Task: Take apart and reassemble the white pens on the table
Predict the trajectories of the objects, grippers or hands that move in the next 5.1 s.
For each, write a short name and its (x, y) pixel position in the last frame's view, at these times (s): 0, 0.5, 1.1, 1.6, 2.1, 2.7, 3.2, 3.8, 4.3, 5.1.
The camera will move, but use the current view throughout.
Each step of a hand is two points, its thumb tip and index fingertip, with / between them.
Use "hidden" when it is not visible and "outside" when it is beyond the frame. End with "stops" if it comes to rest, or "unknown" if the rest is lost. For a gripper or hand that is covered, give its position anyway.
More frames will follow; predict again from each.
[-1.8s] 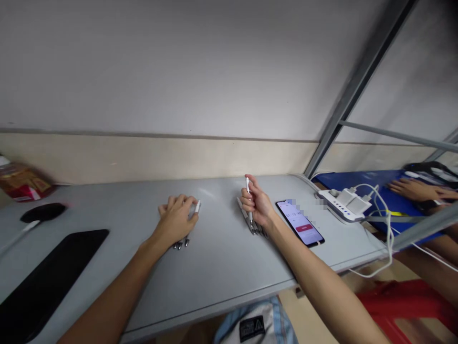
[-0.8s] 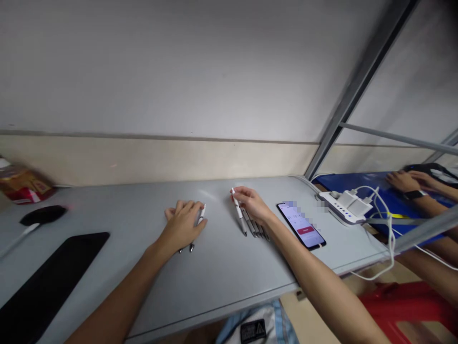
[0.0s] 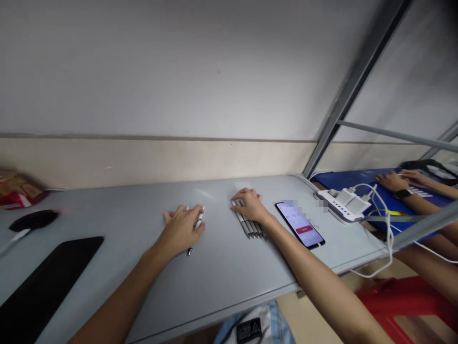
white pen with grey grip: (196, 229) (215, 215) (215, 208) (214, 210) (214, 210) (214, 212) (214, 210) (218, 204) (213, 210) (212, 209)
left hand: (201, 223)/(202, 218) (214, 214)/(218, 214) (205, 209)/(205, 217) (202, 212)/(203, 219) (205, 214)/(207, 214) (205, 213)/(203, 223) (206, 216)/(207, 218) (199, 212)/(206, 210) (205, 215)/(206, 220) (204, 214)/(206, 217)
right hand: (233, 208)/(231, 202) (223, 214)/(215, 204) (228, 203)/(230, 216) (225, 208)/(225, 212) (227, 209)/(225, 211) (229, 209)/(225, 210) (228, 210)/(224, 208) (237, 203)/(230, 199) (225, 211)/(220, 205) (228, 212)/(226, 206)

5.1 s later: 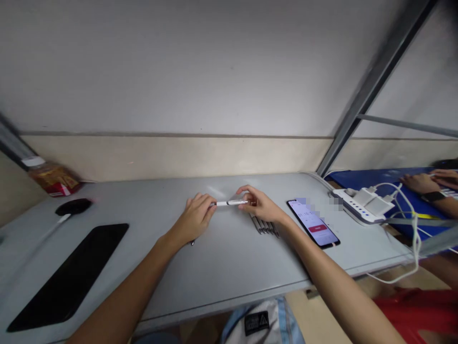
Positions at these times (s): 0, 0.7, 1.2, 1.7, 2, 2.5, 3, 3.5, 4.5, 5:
white pen with grey grip: (224, 203) (227, 204) (224, 205) (220, 206) (234, 200) (265, 196) (263, 198) (245, 213) (247, 215) (249, 217)
white pen with grey grip: (192, 241) (192, 241) (192, 241) (192, 241) (192, 241) (192, 241) (201, 221) (204, 221) (203, 222) (223, 208)
left hand: (216, 208)/(218, 210) (217, 208)/(219, 211) (217, 209)/(218, 213) (207, 208)/(212, 215) (214, 205)/(217, 204) (197, 206)/(198, 201) (205, 209)/(202, 203) (209, 211)/(206, 206) (208, 213)/(206, 210) (218, 213)/(221, 211)
right hand: (239, 206)/(237, 201) (242, 199)/(241, 210) (238, 209)/(236, 203) (235, 206)/(234, 211) (247, 187)/(243, 191) (264, 177)/(263, 175) (261, 178)/(260, 179) (234, 194)/(235, 195) (240, 198)/(239, 197) (230, 212)/(224, 196)

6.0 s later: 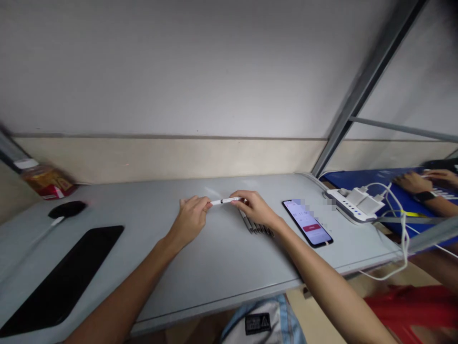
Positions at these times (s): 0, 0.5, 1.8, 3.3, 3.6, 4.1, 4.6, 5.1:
white pen with grey grip: (218, 202) (219, 204) (228, 199) (220, 201) (220, 200) (221, 199) (219, 200) (220, 205)
left hand: (206, 206)/(209, 211) (212, 209)/(212, 211) (206, 207)/(213, 206) (204, 200)/(206, 205) (207, 204)/(206, 195) (207, 204)/(206, 204) (203, 204)/(206, 206) (211, 210)/(212, 216)
right hand: (233, 202)/(230, 203) (236, 202)/(236, 207) (249, 198)/(242, 196) (237, 196)/(238, 208) (237, 196)/(238, 208) (239, 195)/(239, 206) (237, 196)/(237, 207) (232, 204)/(229, 207)

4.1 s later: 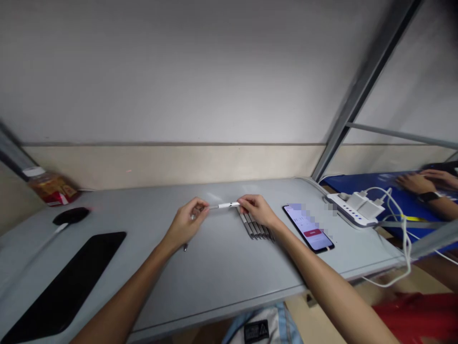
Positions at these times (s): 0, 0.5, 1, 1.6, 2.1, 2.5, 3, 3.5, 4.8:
white pen with grey grip: (223, 205) (221, 206) (221, 211) (237, 208) (255, 204) (255, 205) (255, 206) (256, 205) (234, 224)
white pen with grey grip: (186, 246) (186, 246) (186, 246) (186, 246) (186, 246) (191, 228) stops
left hand: (209, 210)/(209, 210) (205, 210)/(208, 212) (213, 216)/(214, 222) (211, 213)/(216, 212) (194, 214)/(191, 213) (194, 217)/(193, 213) stops
right hand: (240, 201)/(240, 212) (239, 202)/(238, 212) (234, 210)/(231, 213) (245, 192)/(241, 195) (255, 186)/(253, 181) (254, 186)/(251, 183) (253, 187)/(250, 184) (254, 186)/(252, 187) (231, 222)/(231, 212)

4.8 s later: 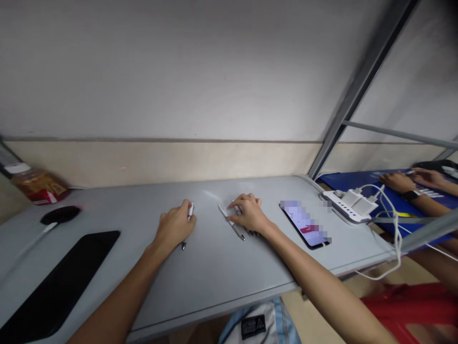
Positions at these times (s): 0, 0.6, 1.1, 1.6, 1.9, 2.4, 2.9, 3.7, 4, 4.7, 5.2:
white pen with grey grip: (188, 226) (187, 227) (187, 226) (192, 224) (216, 217) (217, 209) (216, 207) (217, 210) (218, 211) (225, 204) (218, 209)
left hand: (192, 216)/(191, 211) (192, 216)/(191, 211) (192, 216)/(191, 211) (197, 216)/(197, 211) (217, 217)/(221, 215) (208, 213)/(209, 217) (204, 211)/(205, 218) (209, 214)/(210, 215) (207, 213)/(207, 220) (207, 212)/(213, 209) (209, 215)/(212, 213)
right hand: (228, 220)/(228, 210) (229, 224)/(228, 212) (234, 219)/(231, 204) (231, 215)/(231, 202) (223, 218)/(216, 211) (231, 202)/(232, 219) (228, 210)/(225, 201) (230, 212)/(228, 208) (231, 212)/(225, 210) (243, 204)/(238, 202) (235, 207)/(226, 205)

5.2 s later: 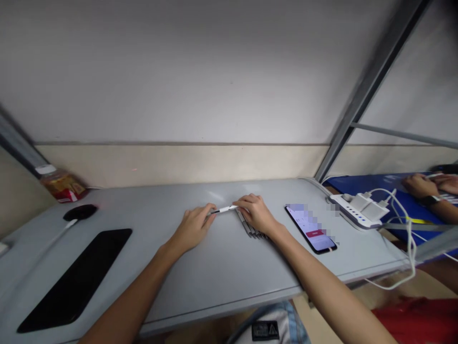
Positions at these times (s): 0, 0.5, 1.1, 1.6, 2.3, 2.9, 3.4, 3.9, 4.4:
white pen with grey grip: (224, 209) (222, 211) (222, 206) (223, 207) (220, 213) (256, 205) stops
left hand: (215, 215)/(218, 213) (215, 214)/(218, 212) (207, 203)/(210, 207) (211, 212)/(207, 217) (206, 214)/(209, 223) (213, 213)/(216, 211) (201, 211)/(204, 206) (207, 211)/(204, 205) (209, 216)/(206, 210)
right hand: (240, 208)/(232, 205) (236, 206)/(233, 214) (239, 202)/(234, 206) (238, 203)/(233, 206) (233, 209)/(230, 216) (256, 186)/(253, 182) (256, 187)/(255, 179) stops

